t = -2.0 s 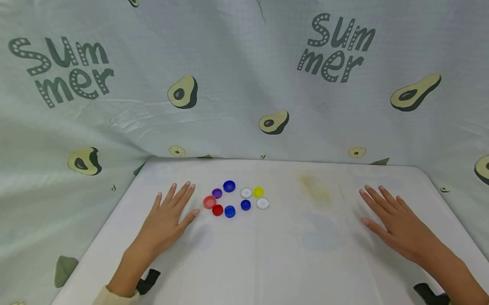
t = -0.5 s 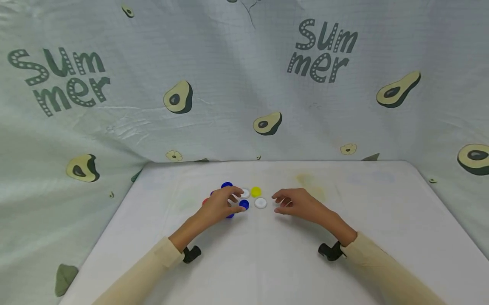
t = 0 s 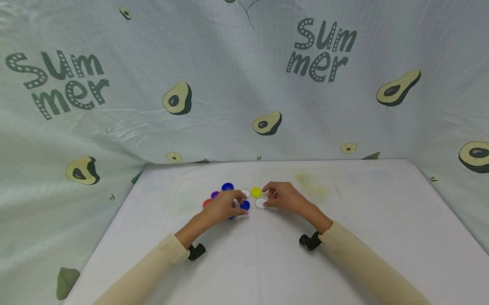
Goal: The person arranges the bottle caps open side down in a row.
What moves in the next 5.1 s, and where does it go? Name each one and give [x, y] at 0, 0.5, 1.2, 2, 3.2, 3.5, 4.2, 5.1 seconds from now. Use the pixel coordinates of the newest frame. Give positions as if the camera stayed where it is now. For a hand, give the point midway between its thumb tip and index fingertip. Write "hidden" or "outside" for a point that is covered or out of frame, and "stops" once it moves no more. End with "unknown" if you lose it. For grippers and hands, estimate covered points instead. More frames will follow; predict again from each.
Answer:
white bottle cap: [261, 203] [261, 203] [262, 203] [268, 198] [277, 185] [280, 185] [287, 187] [285, 181]
left hand: [244, 206] [249, 205] [256, 203] [263, 198] [270, 187] [272, 186] [280, 187] [278, 182]
right hand: [260, 199] [262, 203] [263, 203] [269, 201] [279, 185] [279, 187] [286, 188] [283, 183]

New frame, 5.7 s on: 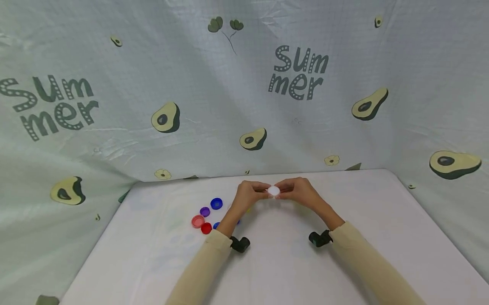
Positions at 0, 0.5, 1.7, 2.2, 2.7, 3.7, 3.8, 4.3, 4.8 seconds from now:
blue bottle cap: [217, 226] [217, 226] [217, 226] [217, 226] [217, 226] [217, 226] [219, 228] [223, 228] [228, 217]
left hand: [269, 191] [268, 192] [266, 196] [244, 198] [226, 216] [213, 229] [213, 229] [217, 229] [223, 218]
right hand: [272, 192] [272, 192] [272, 196] [269, 195] [245, 218] [223, 227] [223, 228] [223, 229] [227, 218]

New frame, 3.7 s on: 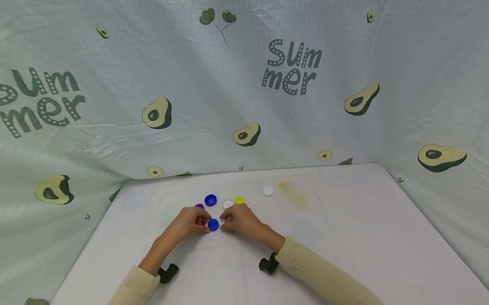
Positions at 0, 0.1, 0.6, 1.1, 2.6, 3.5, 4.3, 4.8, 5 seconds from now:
blue bottle cap: [213, 225] [213, 225] [217, 225] [223, 214] [249, 198] [260, 193] [268, 190] [272, 185] [274, 183]
left hand: [207, 226] [208, 226] [211, 226] [217, 214] [244, 200] [254, 193] [263, 190] [267, 185] [269, 184]
right hand: [218, 224] [217, 225] [217, 226] [222, 214] [249, 198] [260, 193] [268, 191] [271, 185] [273, 184]

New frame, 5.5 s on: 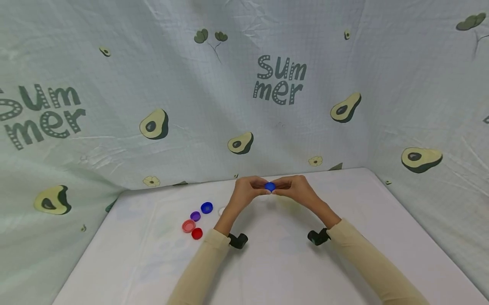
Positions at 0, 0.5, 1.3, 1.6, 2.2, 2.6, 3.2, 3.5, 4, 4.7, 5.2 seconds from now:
left hand: [266, 187] [270, 188] [270, 190] [270, 190] [270, 193] [269, 195] [269, 195] [259, 187] [232, 199] [217, 218] [219, 222]
right hand: [269, 188] [272, 188] [272, 189] [272, 190] [272, 192] [272, 194] [272, 196] [272, 194] [252, 207] [230, 219] [226, 221]

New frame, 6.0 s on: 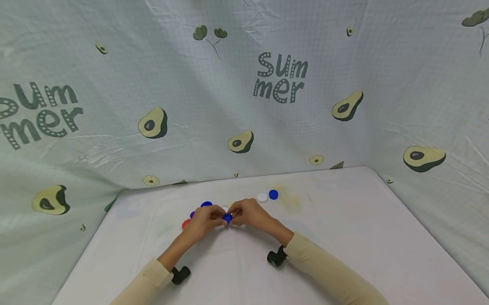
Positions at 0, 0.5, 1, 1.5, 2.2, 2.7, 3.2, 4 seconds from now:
small dark blue bottle cap: [228, 218] [229, 215] [234, 210] [239, 206] [249, 202] [256, 195] [264, 191] [272, 187]
left hand: [223, 219] [225, 216] [230, 211] [234, 208] [245, 203] [252, 196] [257, 190] [268, 187]
right hand: [226, 219] [228, 217] [231, 212] [236, 208] [247, 202] [255, 196] [262, 193] [271, 189]

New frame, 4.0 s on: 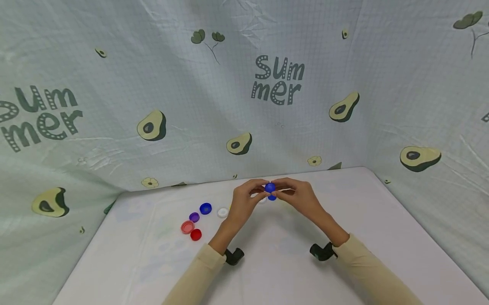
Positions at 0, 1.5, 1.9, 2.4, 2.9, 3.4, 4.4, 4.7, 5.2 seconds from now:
small dark blue bottle cap: [270, 187] [277, 186] [278, 186] [279, 185] [281, 185] [281, 185] [282, 192] stops
left hand: [266, 188] [272, 187] [273, 186] [274, 185] [275, 184] [276, 185] [278, 193] [277, 196] [278, 198]
right hand: [269, 190] [276, 188] [277, 188] [277, 186] [280, 186] [279, 186] [281, 195] stops

